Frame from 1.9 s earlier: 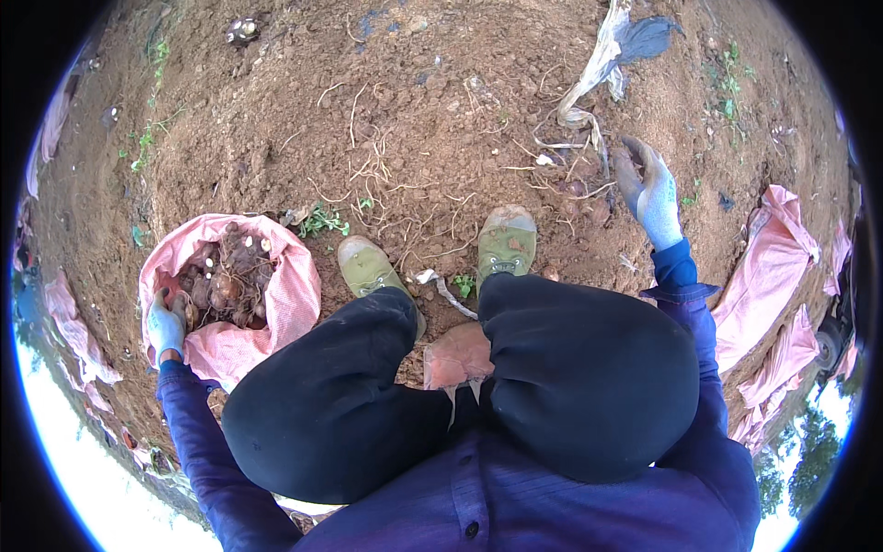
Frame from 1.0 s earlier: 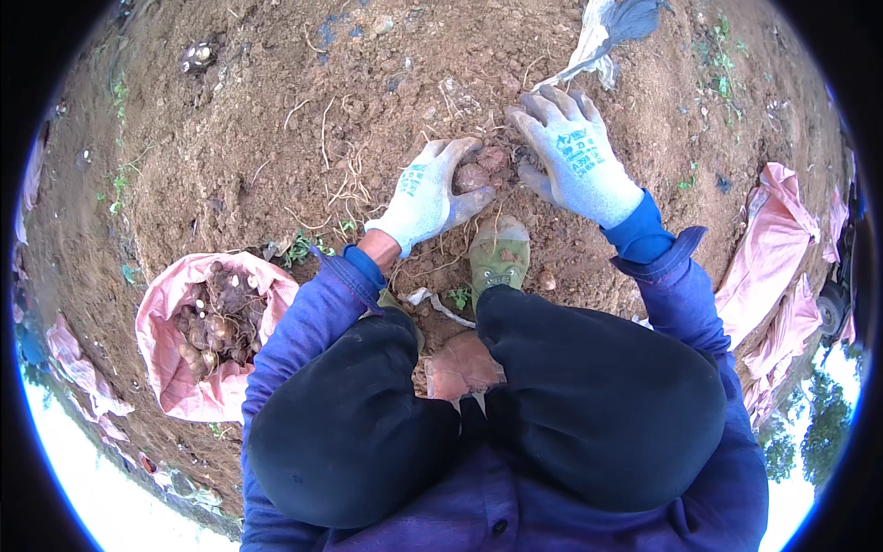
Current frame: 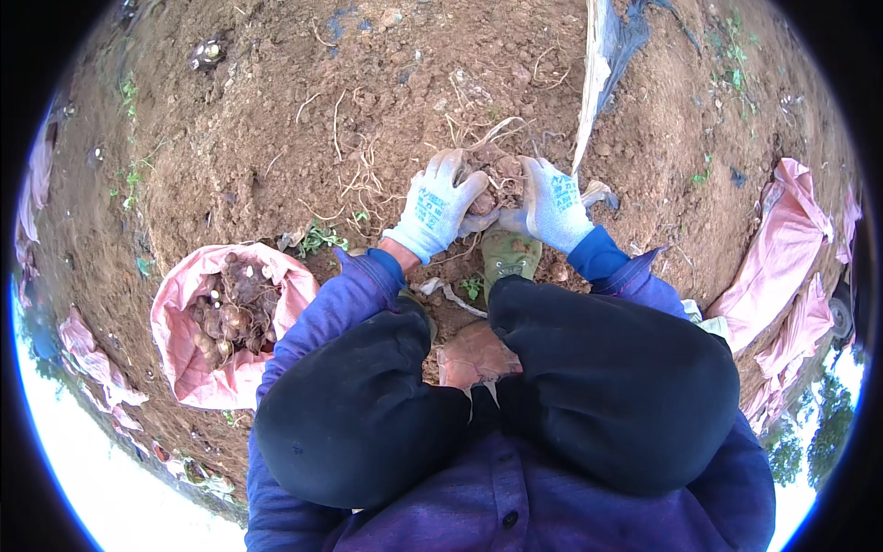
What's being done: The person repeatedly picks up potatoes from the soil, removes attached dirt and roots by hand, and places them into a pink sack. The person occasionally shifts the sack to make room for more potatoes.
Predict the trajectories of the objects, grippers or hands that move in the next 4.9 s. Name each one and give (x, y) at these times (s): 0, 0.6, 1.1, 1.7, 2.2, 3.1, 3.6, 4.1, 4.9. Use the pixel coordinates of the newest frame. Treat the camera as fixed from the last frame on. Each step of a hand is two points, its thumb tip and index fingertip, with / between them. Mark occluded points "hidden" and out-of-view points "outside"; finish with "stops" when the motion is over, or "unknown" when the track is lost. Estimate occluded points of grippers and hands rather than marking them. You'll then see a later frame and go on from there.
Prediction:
knobbly potato cluster with roots: (494, 184) (463, 207) (405, 186) (343, 167) (343, 167) (343, 167) (343, 167) (343, 167) hidden
dark tuber with white cut top: hidden hidden (483, 186) (473, 167) (472, 145) (467, 188) (648, 143) (655, 142) (655, 142)
small potato clump with white cut end: hidden hidden hidden hidden hidden (440, 145) (385, 124) (385, 129) (398, 140)
torn plastic film strip: (603, 62) (603, 62) (603, 62) (564, 64) (542, 49) (527, 27) (571, 59) (512, 16) (512, 16)
left hand: (487, 217)/(484, 171) (475, 224)/(469, 175) (417, 206)/(390, 145) (483, 173)/(464, 140) (481, 152)/(454, 135) (437, 110)/(414, 122) (391, 124)/(365, 98) (269, 144)/(261, 137) (388, 152)/(394, 121)
right hand: (504, 217)/(520, 158) (509, 213)/(478, 168) (493, 205)/(482, 141) (469, 180)/(471, 149) (461, 167)/(469, 149) (460, 207)/(457, 158) (638, 159)/(630, 130) (577, 142)/(584, 133) (460, 132)/(455, 121)

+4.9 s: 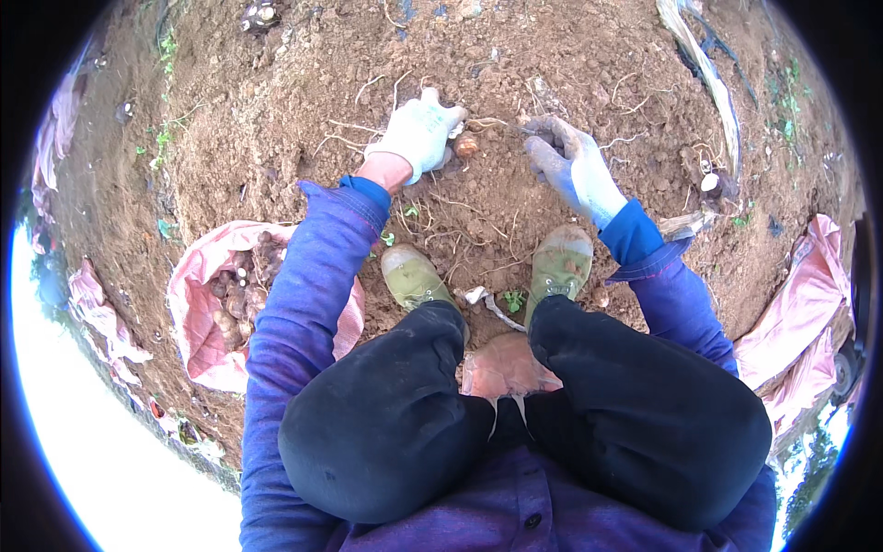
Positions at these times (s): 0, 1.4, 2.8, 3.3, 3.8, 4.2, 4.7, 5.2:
knobbly potato cluster with roots: hidden (405, 161) (490, 196) (492, 172) (509, 170) (481, 211) (392, 183) (406, 226)
left hand: (448, 149)/(458, 117) (297, 222)/(276, 189) (465, 187)/(453, 180) (484, 207)/(466, 147) (443, 188)/(430, 174) (445, 178)/(450, 168) (396, 195)/(398, 158) (409, 238)/(410, 205)
right hand: (532, 143)/(526, 129) (398, 164)/(413, 136) (503, 217)/(501, 188) (524, 191)/(521, 162) (548, 167)/(534, 143) (521, 195)/(509, 166) (581, 115)/(577, 88) (703, 5)/outside

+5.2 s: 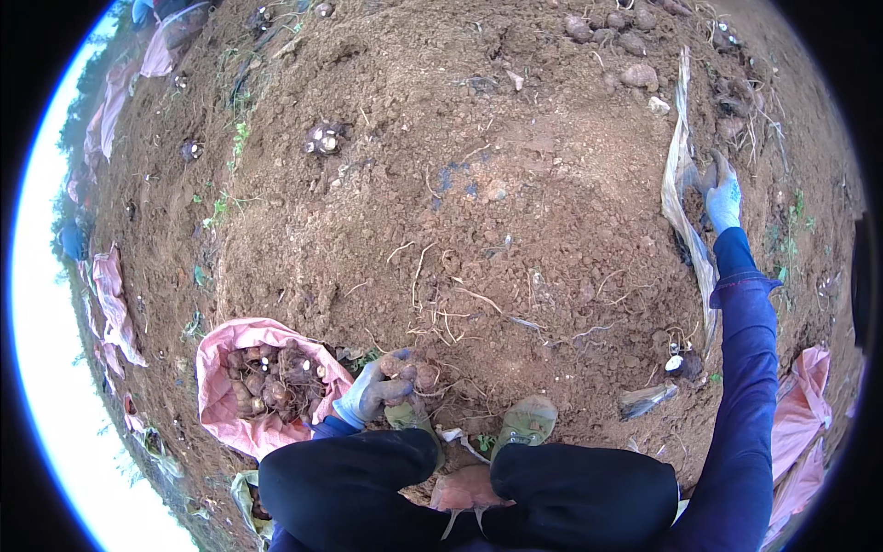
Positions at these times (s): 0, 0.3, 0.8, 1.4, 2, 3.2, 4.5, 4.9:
pink woven sack: (269, 386) (269, 386) (269, 386) (269, 386) (269, 386) (269, 386) (284, 400) (269, 466)
knobbly potato cluster with roots: (408, 370) (397, 379) (392, 372) (421, 357) (425, 360) hidden hidden hidden
small potato cluster with long roots: (708, 177) (699, 172) (745, 215) (507, 331) (467, 373) hidden hidden hidden
left hand: (407, 385)/(415, 354) (399, 395)/(408, 364) (379, 383)/(396, 351) (385, 364)/(434, 310) (414, 361)/(437, 351) (291, 380)/(266, 360) (232, 396)/(208, 390) (222, 473)/(224, 468)
right hand: (712, 168)/(714, 150) (693, 178)/(699, 157) (735, 206)/(740, 203) (512, 349)/(527, 295) (466, 374)/(480, 370) (653, 328)/(661, 322) (334, 385)/(362, 385) (311, 486)/(335, 494)

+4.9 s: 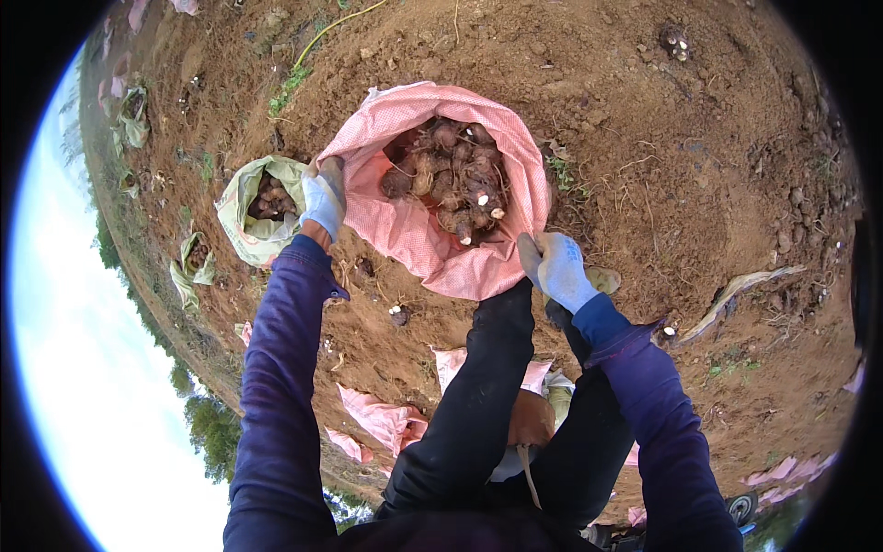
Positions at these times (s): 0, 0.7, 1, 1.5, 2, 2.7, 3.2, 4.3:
pink woven sack: (436, 186) (389, 267) (354, 270) (681, 167) (757, 81) (759, 75) (773, 78) (773, 78)
left hand: (334, 160)/(340, 156) (299, 268)/(305, 261) (276, 289)/(285, 280) (162, 252)/(218, 182) outside (717, 66)/(701, 51) unknown
right hand: (518, 240)/(532, 257) (469, 333)/(488, 347) (429, 354)/(444, 360) (772, 319)/(753, 346) (821, 270)/(816, 267) (761, 347)/(753, 344) (741, 297)/(731, 292) (740, 225)/(739, 218)

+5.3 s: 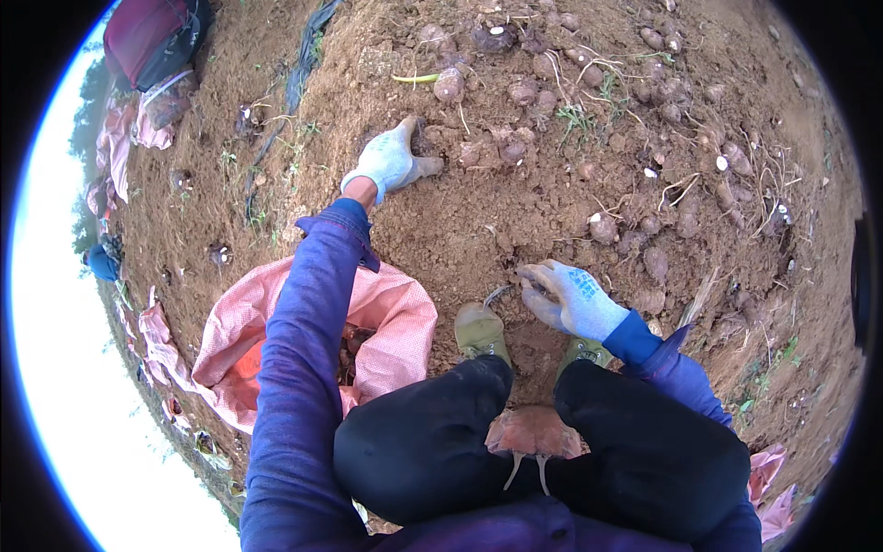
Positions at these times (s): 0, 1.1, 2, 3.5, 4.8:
round reddish potato: (470, 155) (470, 155) (470, 155) (421, 218) (446, 200)
lumpy potato clump: (512, 145) (512, 145) (512, 145) (470, 232) hidden
large round potato: (448, 86) (448, 86) (448, 86) (446, 86) (497, 233)
left hand: (436, 160)/(410, 126) (489, 205)/(507, 213) (337, 323)/(326, 286) (448, 216)/(455, 222) (473, 214)/(490, 202)
right hand: (528, 299)/(523, 271) (555, 214)/(560, 185) (532, 242)/(537, 223) (455, 92)/(443, 77) (524, 200)/(540, 204)

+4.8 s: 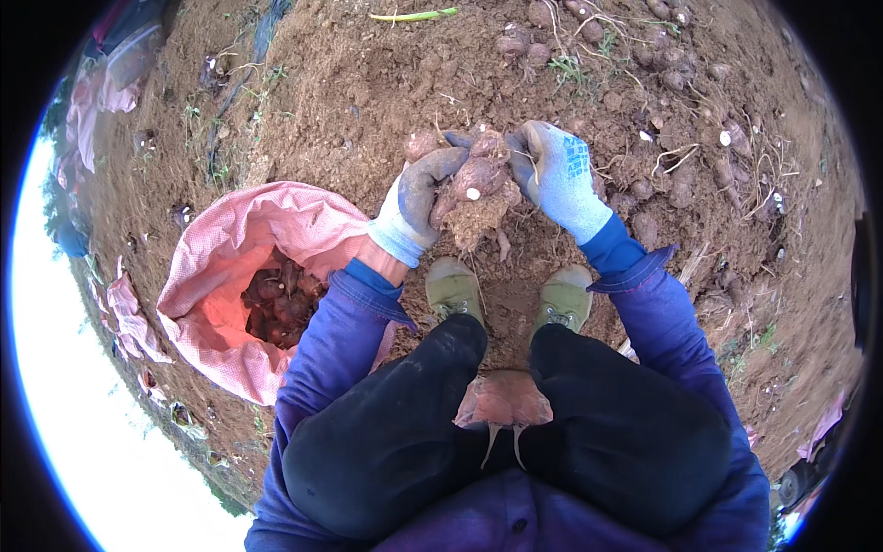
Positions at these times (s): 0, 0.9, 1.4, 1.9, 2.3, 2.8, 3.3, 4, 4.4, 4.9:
round reddish potato: (421, 146) (289, 129) hidden hidden hidden hidden hidden hidden hidden hidden
large round potato: (477, 182) (367, 153) hidden hidden hidden hidden hidden hidden hidden hidden
clump of small potatoes: (523, 46) (523, 46) (519, 43) (484, 150) (448, 179) (383, 135) (398, 149) hidden hidden hidden
soil-covered potato: outside outside outside outside outside (449, 54) (433, 164) hidden hidden hidden
small potato with trailing roots: hidden hidden hidden (590, 26) (590, 26) (590, 26) (576, 21) (484, 242) (474, 257) (471, 236)
potato with pointed stem: hidden hidden (538, 10) (538, 10) (538, 10) (538, 10) (538, 10) (538, 10) (529, 13) (471, 164)
left hand: (451, 160)/(471, 149) (346, 144)/(344, 132) (334, 245)/(329, 196) (481, 146)/(476, 125) (446, 208)/(456, 163) (361, 147)/(400, 114) (366, 152)/(419, 126) (458, 224)/(458, 198) (456, 223)/(459, 218) (481, 180)/(481, 176)
right hand: (508, 149)/(526, 155) (511, 206)/(510, 186) (516, 57)/(512, 29) (518, 123)/(512, 103) outside (454, 65)/(454, 40) (569, 20)/(581, 5) (524, 145)/(517, 131) (520, 16)/(535, 3) (488, 206)/(488, 186)

